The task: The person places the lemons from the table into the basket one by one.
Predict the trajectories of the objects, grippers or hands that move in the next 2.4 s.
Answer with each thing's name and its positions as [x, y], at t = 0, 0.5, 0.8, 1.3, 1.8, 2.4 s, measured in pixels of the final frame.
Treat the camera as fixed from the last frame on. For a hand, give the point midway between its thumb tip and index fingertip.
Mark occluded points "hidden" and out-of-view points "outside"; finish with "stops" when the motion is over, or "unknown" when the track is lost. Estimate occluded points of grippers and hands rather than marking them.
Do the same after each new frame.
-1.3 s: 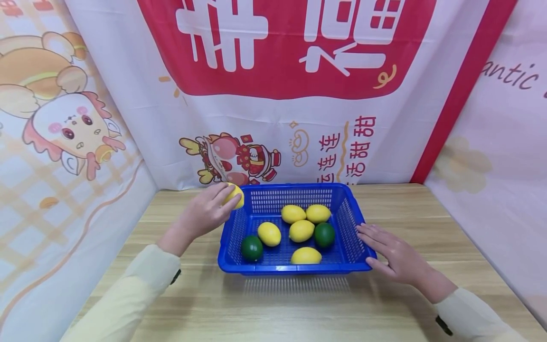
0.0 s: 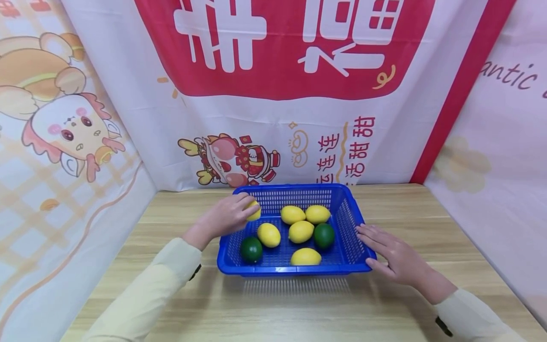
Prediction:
yellow lemon: [252, 210] [255, 214] [272, 221] stops

